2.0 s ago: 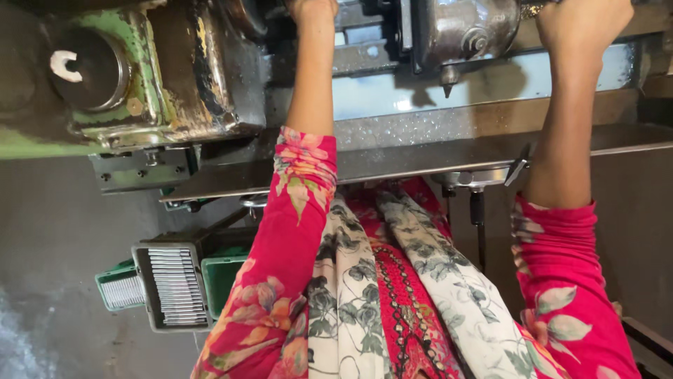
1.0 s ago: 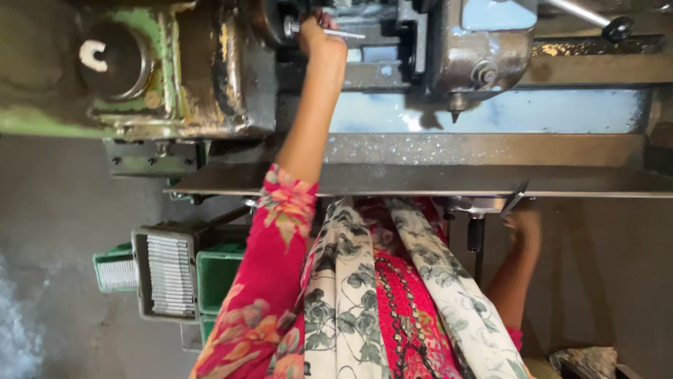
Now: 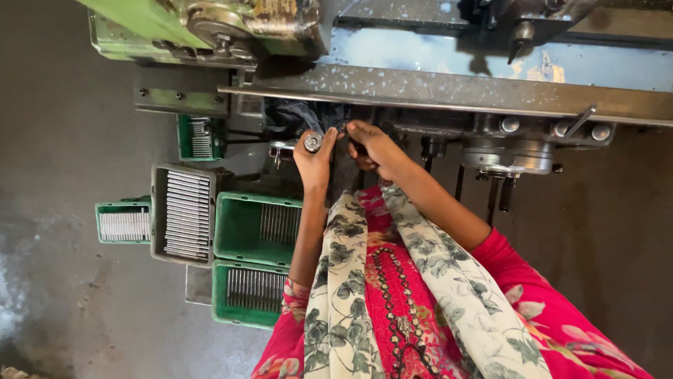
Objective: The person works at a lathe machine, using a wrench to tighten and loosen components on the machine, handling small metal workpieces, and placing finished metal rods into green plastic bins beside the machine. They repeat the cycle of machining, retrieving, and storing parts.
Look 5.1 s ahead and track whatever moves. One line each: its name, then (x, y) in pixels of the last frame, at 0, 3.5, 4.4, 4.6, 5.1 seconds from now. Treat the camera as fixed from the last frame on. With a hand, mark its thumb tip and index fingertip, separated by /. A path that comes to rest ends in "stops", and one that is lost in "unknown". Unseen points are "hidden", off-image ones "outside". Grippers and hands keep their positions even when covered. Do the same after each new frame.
black hex key wrench: (345, 133) (437, 181) (348, 172) (347, 173) (357, 173)
round steel clamp collar: (312, 142) (418, 186) (327, 168) (327, 172) (316, 169)
slim steel rod: hidden hidden hidden (321, 176) (293, 205)
left hand: (332, 131)/(325, 145) (241, 282)/(235, 283) (318, 166)/(329, 159) (329, 179)/(319, 161) (357, 252)/(359, 224)
right hand: (352, 124)/(345, 137) (426, 184)/(430, 181) (339, 176)/(344, 166) (359, 168)/(357, 183) (367, 228)/(366, 235)

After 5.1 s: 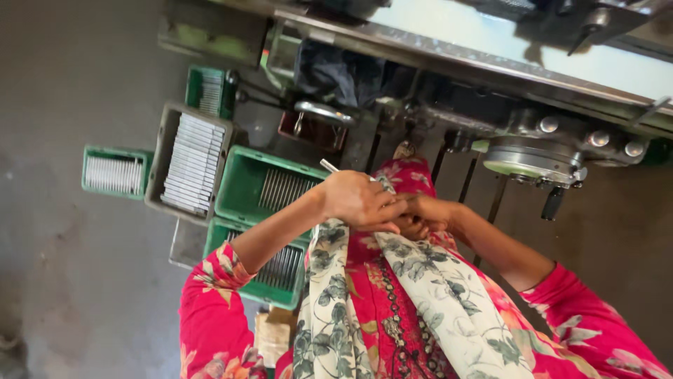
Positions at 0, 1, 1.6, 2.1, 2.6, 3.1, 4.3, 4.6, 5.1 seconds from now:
black hex key wrench: (403, 150) (422, 154) (434, 85) (458, 80) (510, 51) (518, 55) (534, 39) (543, 40) (526, 45)
round steel clamp collar: (364, 137) (343, 125) (405, 81) (434, 63) (478, 25) (491, 24) (499, 14) (505, 5) (503, 24)
slim steel rod: (334, 171) (346, 160) (397, 130) (407, 100) (463, 65) (475, 44) (484, 34) (492, 27) (484, 44)
left hand: (395, 230)/(401, 201) (365, 126)/(360, 131) (417, 80)/(416, 86) (450, 81)/(447, 72) (506, 41)/(487, 40) (519, 53)/(494, 47) (526, 44)/(502, 39) (540, 24)/(510, 27) (536, 49)/(508, 47)
right hand: (395, 213)/(395, 220) (408, 151)/(411, 149) (440, 98)/(443, 72) (483, 100)/(475, 85) (498, 57)/(510, 40) (515, 81)/(544, 64) (539, 66)/(564, 49) (556, 61)/(565, 48) (558, 67)/(561, 52)

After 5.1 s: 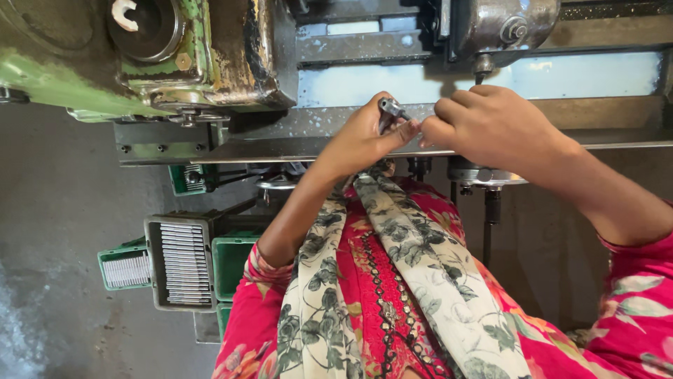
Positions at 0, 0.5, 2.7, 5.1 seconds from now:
black hex key wrench: (413, 122) (438, 142) hidden hidden
round steel clamp collar: (390, 107) (397, 102) outside hidden
slim steel rod: (381, 126) (387, 122) (338, 11) hidden
left hand: (420, 126)/(403, 119) (426, 129)/(404, 131) outside unknown
right hand: (445, 133)/(442, 123) (438, 119)/(496, 126) (574, 25)/(592, 19) (606, 10)/(611, 5)

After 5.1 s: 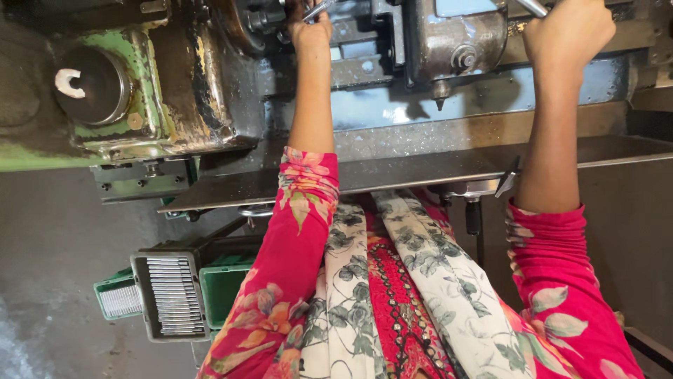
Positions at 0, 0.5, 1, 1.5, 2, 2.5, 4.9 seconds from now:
black hex key wrench: hidden hidden hidden hidden (289, 214) (287, 237) (392, 256)
round steel clamp collar: hidden (301, 32) (293, 40) (166, 198) (250, 224) (255, 263) (375, 254)
slim steel rod: hidden (320, 31) (316, 40) (168, 200) (250, 225) (255, 264) hidden
steel lever with black ball knob: (533, 7) outside outside outside hidden hidden hidden
right hand: (555, 20)/(559, 16) (600, 34)/(602, 42) (490, 198)/(493, 198) (429, 156)/(434, 149) (296, 205)/(291, 216) (296, 230)/(291, 242) (387, 259)/(389, 253)

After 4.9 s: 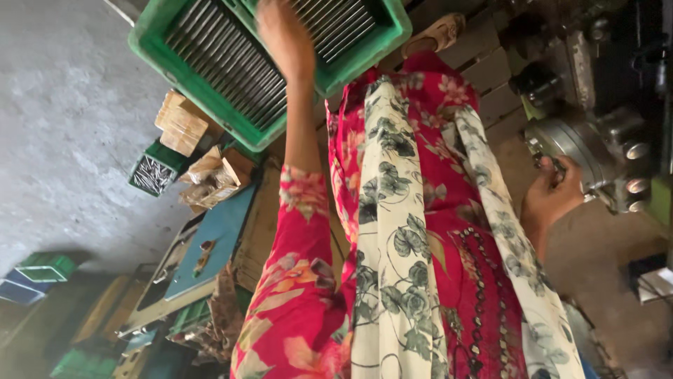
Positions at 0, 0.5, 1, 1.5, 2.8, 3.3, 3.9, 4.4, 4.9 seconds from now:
black hex key wrench: (554, 166) (541, 131) (528, 126) (577, 65) (580, 151) (653, 159) outside outside outside
round steel clamp collar: (534, 145) (520, 113) (508, 112) (553, 38) (616, 167) (665, 150) outside outside outside
slim steel rod: hidden hidden (287, 101) (525, 44) (610, 166) (634, 155) (672, 142) outside outside
right hand: (545, 162)/(550, 160) (532, 125)/(538, 125) (519, 118)/(527, 119) (572, 69)/(572, 69) (587, 168)/(561, 165) (607, 145)/(576, 159) outside outside outside

